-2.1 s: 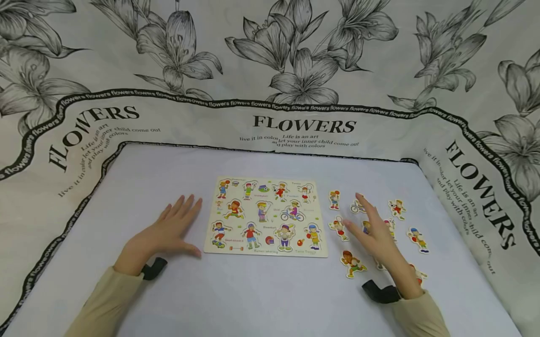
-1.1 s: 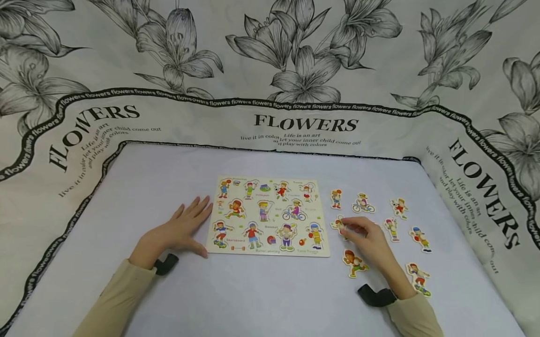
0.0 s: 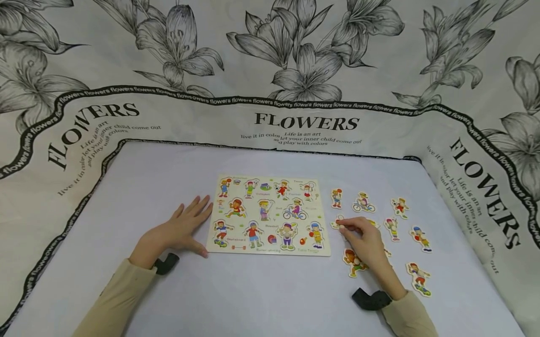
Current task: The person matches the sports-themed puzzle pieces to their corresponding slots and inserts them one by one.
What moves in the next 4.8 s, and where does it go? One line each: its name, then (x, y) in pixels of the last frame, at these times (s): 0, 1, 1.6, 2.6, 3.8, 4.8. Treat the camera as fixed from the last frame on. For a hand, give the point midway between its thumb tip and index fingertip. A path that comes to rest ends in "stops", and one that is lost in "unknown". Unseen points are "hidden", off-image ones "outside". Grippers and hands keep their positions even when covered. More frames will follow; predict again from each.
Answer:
tennis player puzzle piece: (340, 227) (333, 219) (322, 208) (313, 193) (307, 189) (307, 190)
right hand: (347, 225) (340, 214) (330, 204) (321, 190) (313, 189) (331, 180)

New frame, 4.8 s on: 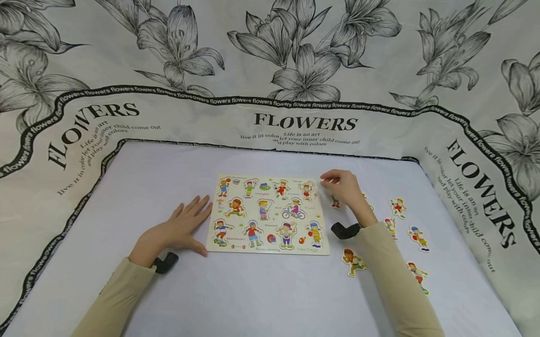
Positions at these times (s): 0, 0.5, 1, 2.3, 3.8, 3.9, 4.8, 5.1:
basketball player puzzle piece: (335, 199) (335, 199) (336, 198) (335, 198) (321, 190) (319, 190) (296, 181) (283, 179)
right hand: (330, 180) (341, 187) (342, 197) (343, 197) (328, 188) (326, 187) (302, 179) (290, 177)

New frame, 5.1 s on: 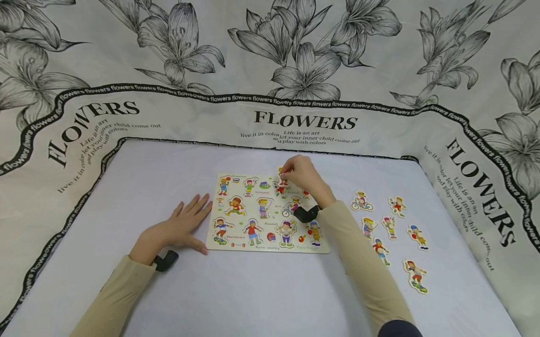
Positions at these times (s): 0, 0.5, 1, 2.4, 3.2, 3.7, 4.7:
basketball player puzzle piece: (283, 177) (264, 174) (247, 174) (223, 184) stops
right hand: (289, 175) (271, 172) (254, 172) (231, 185) (233, 185) (251, 180) (320, 164)

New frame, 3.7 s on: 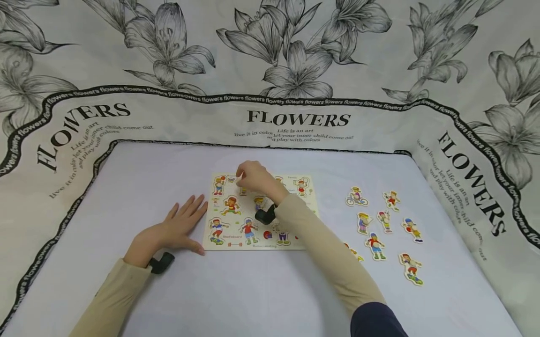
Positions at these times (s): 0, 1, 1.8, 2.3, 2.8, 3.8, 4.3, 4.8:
cyclist puzzle piece: (356, 197) (356, 197) (356, 197) (356, 197) (356, 196) (354, 196) (345, 193) (334, 190)
right hand: (246, 180) (314, 163) (366, 172) (369, 189) (363, 197) (362, 196) (353, 193) (342, 191)

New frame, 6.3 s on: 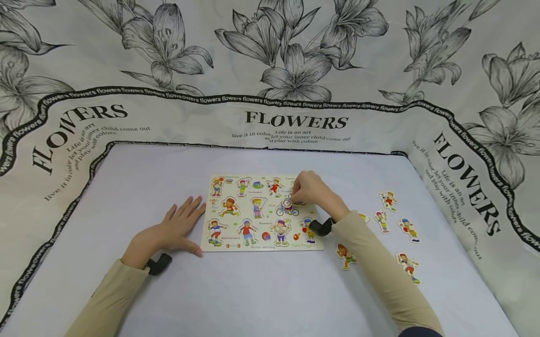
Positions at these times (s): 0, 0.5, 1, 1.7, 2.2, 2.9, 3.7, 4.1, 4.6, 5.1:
right hand: (301, 199) (296, 205) (294, 208) (294, 208) (297, 206) (321, 201) (357, 205) (367, 214) (368, 224) (367, 225)

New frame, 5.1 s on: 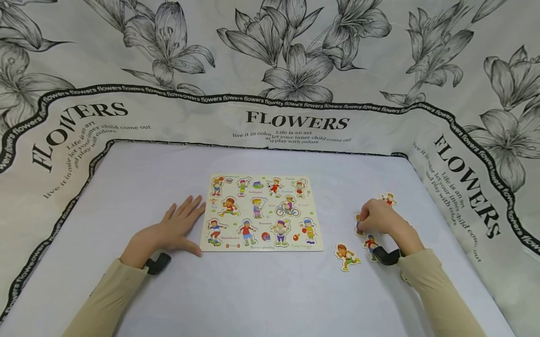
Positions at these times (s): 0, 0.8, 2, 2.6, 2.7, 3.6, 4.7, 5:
purple-shirted child puzzle piece: (360, 225) (353, 221) (320, 207) (295, 200) (292, 200) (260, 203) stops
right hand: (367, 226) (360, 222) (328, 207) (304, 202) (300, 202) (270, 203) (265, 207) (266, 206)

